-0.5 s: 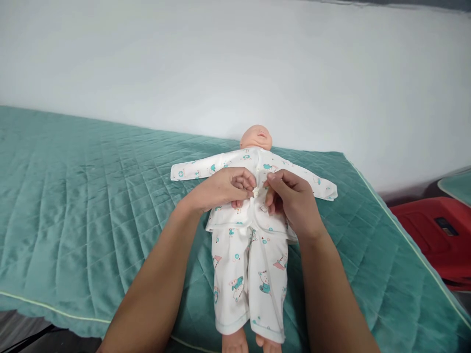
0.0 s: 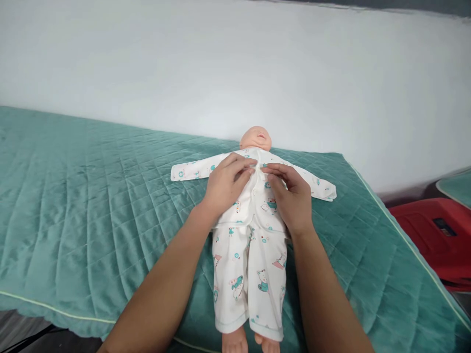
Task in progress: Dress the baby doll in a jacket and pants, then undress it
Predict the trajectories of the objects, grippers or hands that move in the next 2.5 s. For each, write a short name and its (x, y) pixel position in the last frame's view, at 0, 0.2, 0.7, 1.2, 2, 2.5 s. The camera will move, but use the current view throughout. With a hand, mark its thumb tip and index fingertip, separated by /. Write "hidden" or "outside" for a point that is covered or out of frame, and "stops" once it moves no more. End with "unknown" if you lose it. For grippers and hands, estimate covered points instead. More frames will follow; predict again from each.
left hand: (251, 169)/(257, 164) (247, 170)/(258, 164) (242, 170)/(257, 170) (243, 171)/(259, 169) (260, 157)/(263, 150) (254, 156)/(259, 150)
right hand: (270, 176)/(267, 167) (272, 174)/(268, 168) (272, 175)/(269, 167) (272, 175)/(269, 166) (260, 179)/(262, 159) (259, 168)/(260, 153)

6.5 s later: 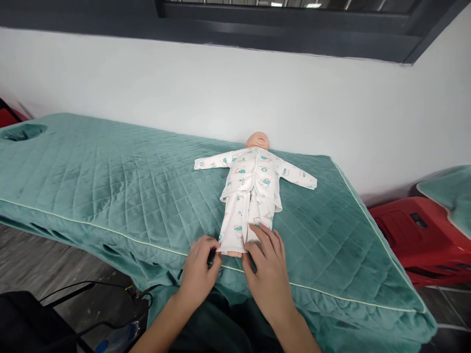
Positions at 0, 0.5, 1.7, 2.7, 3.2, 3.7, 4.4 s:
left hand: (218, 250)/(220, 248) (241, 254)/(250, 241) (236, 258)/(243, 253) (220, 253)/(225, 251) (214, 218)/(215, 214) (236, 166)/(239, 169) (243, 160)/(245, 162)
right hand: (249, 250)/(243, 252) (265, 256)/(265, 243) (268, 263)/(268, 262) (250, 254)/(243, 254) (263, 241)/(263, 230) (277, 173)/(276, 177) (278, 171)/(275, 169)

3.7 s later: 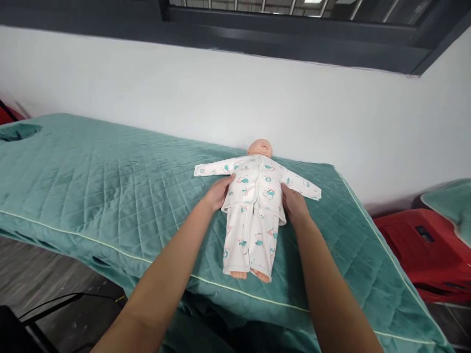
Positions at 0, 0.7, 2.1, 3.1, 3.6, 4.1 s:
left hand: (237, 175)/(241, 178) (245, 169)/(247, 170) (240, 167)/(243, 169) (200, 157)/(206, 154) (195, 158)/(198, 156) (191, 168)/(191, 165)
right hand: (280, 183)/(279, 187) (282, 181)/(278, 178) (283, 179)/(275, 178) (322, 184)/(318, 175) (318, 185)/(320, 178) (321, 195)/(334, 187)

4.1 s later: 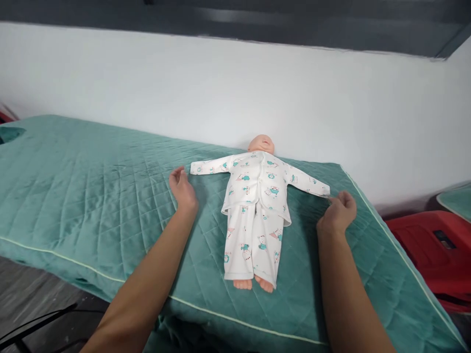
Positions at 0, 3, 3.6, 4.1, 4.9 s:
crumpled cream garment: hidden (219, 307) (300, 296) (356, 246) (371, 263)
left hand: (182, 172)/(182, 169) (173, 316)/(198, 303) (276, 299)/(288, 279) (224, 226)/(227, 224) (219, 247)/(224, 246)
right hand: (329, 199)/(344, 190) outside (319, 338)/(337, 297) (358, 263)/(368, 246) (334, 299)/(370, 296)

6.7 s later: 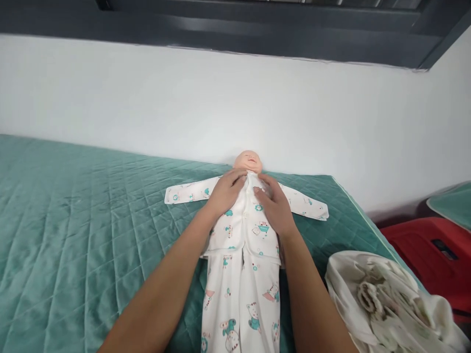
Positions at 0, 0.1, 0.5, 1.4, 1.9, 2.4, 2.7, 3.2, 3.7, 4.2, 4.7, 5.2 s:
left hand: (245, 176)/(253, 174) (245, 177)/(253, 174) (245, 178)/(254, 173) (247, 177)/(256, 176) (251, 178)/(253, 176) (252, 177)/(255, 177) (250, 174)/(258, 178) (246, 187)/(251, 191) (247, 192)/(251, 192) (248, 197)/(253, 196) (244, 211)/(249, 215) (245, 216)/(250, 217)
right hand: (258, 188)/(260, 176) (253, 190)/(253, 176) (251, 189)/(249, 177) (247, 192)/(240, 183) (250, 187)/(250, 177) (253, 187)/(254, 178) (255, 187)/(256, 179) (252, 207)/(253, 191) (254, 207)/(249, 194) (257, 206)/(256, 196) (258, 217)/(257, 214) (255, 220)/(248, 217)

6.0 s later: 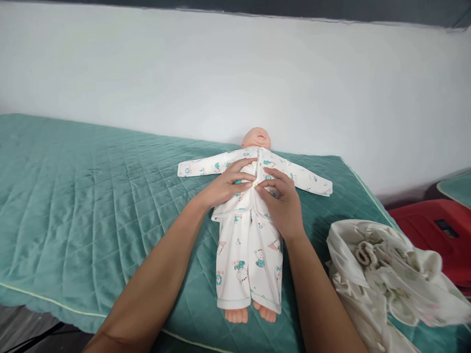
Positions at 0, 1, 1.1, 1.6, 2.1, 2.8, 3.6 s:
right hand: (260, 187)/(258, 187) (259, 183)/(267, 181) stops

